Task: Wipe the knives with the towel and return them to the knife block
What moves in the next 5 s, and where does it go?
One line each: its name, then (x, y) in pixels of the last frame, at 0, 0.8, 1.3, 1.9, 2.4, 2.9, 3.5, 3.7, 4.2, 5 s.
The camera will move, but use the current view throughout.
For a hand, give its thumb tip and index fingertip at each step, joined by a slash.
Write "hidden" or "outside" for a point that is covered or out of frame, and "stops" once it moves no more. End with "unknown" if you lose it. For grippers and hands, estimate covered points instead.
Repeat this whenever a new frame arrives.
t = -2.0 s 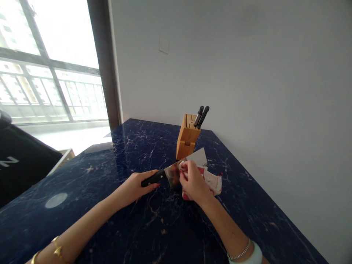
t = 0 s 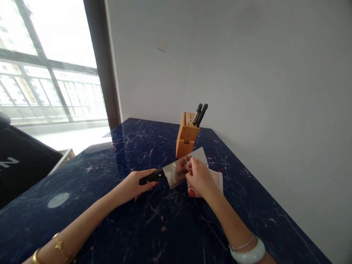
cleaver with black handle: (176, 172) (175, 170) (175, 171) (177, 173) (178, 173) (171, 175) (164, 175) (175, 166) (163, 176) (164, 175)
white towel with red print: (213, 180) (208, 181) (208, 180) (206, 183) (204, 178) (207, 178) (203, 180) (203, 181) stops
right hand: (192, 173)/(189, 169) (183, 184)/(180, 186) (207, 164)/(208, 162) (203, 164)/(205, 161) (206, 159)/(207, 156) (180, 171)/(176, 170) (171, 174)/(170, 179) (172, 176)/(171, 182) (172, 175)/(170, 179) (172, 175)/(169, 179)

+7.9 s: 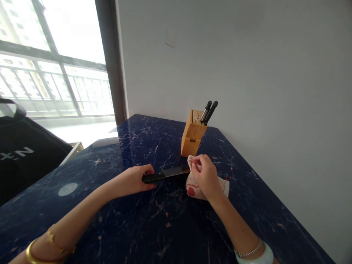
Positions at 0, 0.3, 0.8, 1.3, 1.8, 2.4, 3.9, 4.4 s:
white towel with red print: (195, 187) (194, 188) (195, 190) (195, 191) (214, 184) (219, 186) (217, 187) (220, 190)
left hand: (156, 184)/(153, 178) (158, 193)/(151, 192) (162, 187)/(155, 188) (156, 183)/(151, 178) (162, 183)/(156, 179) (168, 188)/(161, 185) (165, 186)/(163, 182) (164, 188)/(162, 183)
right hand: (195, 163)/(193, 164) (194, 165)/(192, 166) (192, 166)/(190, 167) (191, 167)/(188, 169) (187, 173)/(184, 171) (190, 169)/(186, 164) (190, 169)/(186, 169) (192, 164)/(191, 162)

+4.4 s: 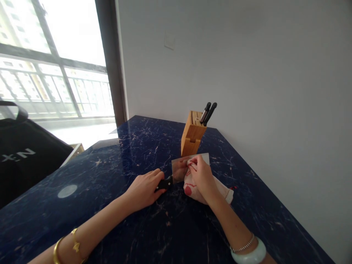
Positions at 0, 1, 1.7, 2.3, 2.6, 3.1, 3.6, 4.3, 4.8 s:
white towel with red print: (218, 188) (212, 187) (215, 188) (197, 186) (214, 188) (198, 185) (193, 184) (192, 190) (190, 189)
left hand: (164, 187)/(162, 183) (164, 188)/(168, 178) (167, 191)/(170, 182) (166, 190)/(170, 179) (166, 190)/(170, 180) (166, 189)/(170, 179) (163, 183)/(165, 175) (169, 193)/(172, 183) (170, 193)/(173, 182)
right hand: (191, 164)/(190, 162) (181, 173)/(174, 171) (185, 168)/(179, 166) (195, 161)/(191, 158) (184, 164)/(180, 160) (195, 158)/(196, 153) (194, 160)/(194, 153) (187, 163)/(188, 159) (185, 164)/(181, 165)

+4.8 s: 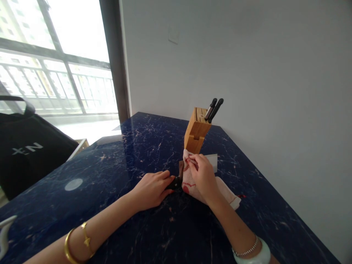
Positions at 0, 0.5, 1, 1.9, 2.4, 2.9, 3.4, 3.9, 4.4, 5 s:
cleaver with black handle: (181, 169) (181, 169) (177, 177) (178, 178) (182, 169) (182, 169) (182, 169) (182, 168) (180, 173) (179, 178)
white towel with red print: (194, 186) (219, 188) (216, 188) (219, 189) (223, 190) stops

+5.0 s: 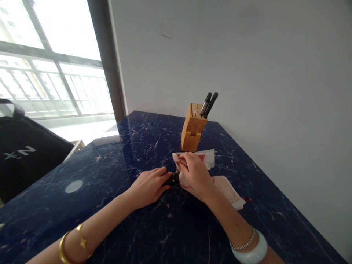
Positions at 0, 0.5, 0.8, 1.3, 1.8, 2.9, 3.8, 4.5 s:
cleaver with black handle: (176, 175) (177, 172) (179, 167) (177, 171) (177, 170) (180, 166) (177, 169) (179, 165)

